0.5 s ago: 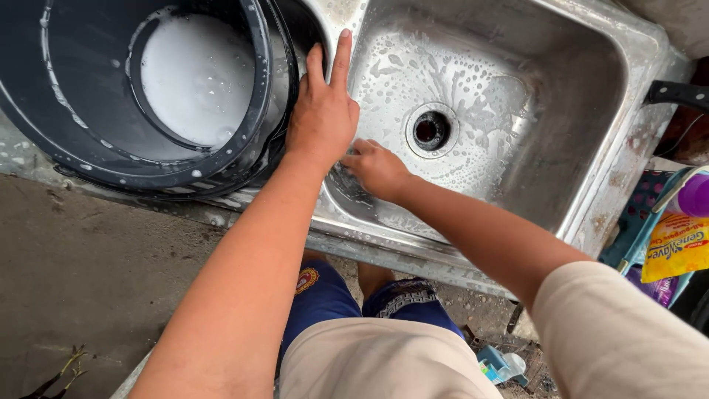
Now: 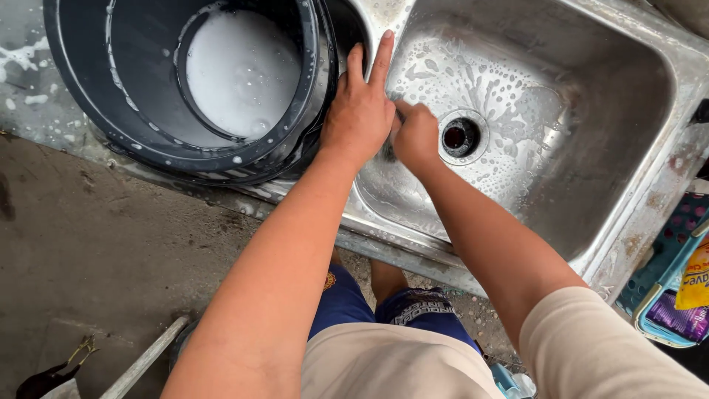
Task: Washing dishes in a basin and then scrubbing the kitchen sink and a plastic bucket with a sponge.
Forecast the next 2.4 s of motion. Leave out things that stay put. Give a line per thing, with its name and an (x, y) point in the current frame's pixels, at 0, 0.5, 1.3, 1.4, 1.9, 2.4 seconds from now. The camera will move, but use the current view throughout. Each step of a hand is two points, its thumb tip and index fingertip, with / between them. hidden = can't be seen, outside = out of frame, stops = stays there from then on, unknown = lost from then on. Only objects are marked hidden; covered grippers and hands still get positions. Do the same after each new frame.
gray scouring sponge: (397, 120) (432, 213) (434, 249) (366, 225) (490, 284) (402, 252)
left hand: (382, 104)/(387, 37) (387, 103)/(391, 35) (387, 105)/(395, 43) (385, 108)/(392, 45) (386, 113)/(394, 50) (386, 112)/(392, 52)
right hand: (393, 123)/(391, 114) (443, 217)/(421, 204) (444, 260)/(432, 239) (386, 250)/(370, 228) (478, 296)/(469, 279) (402, 268)/(397, 252)

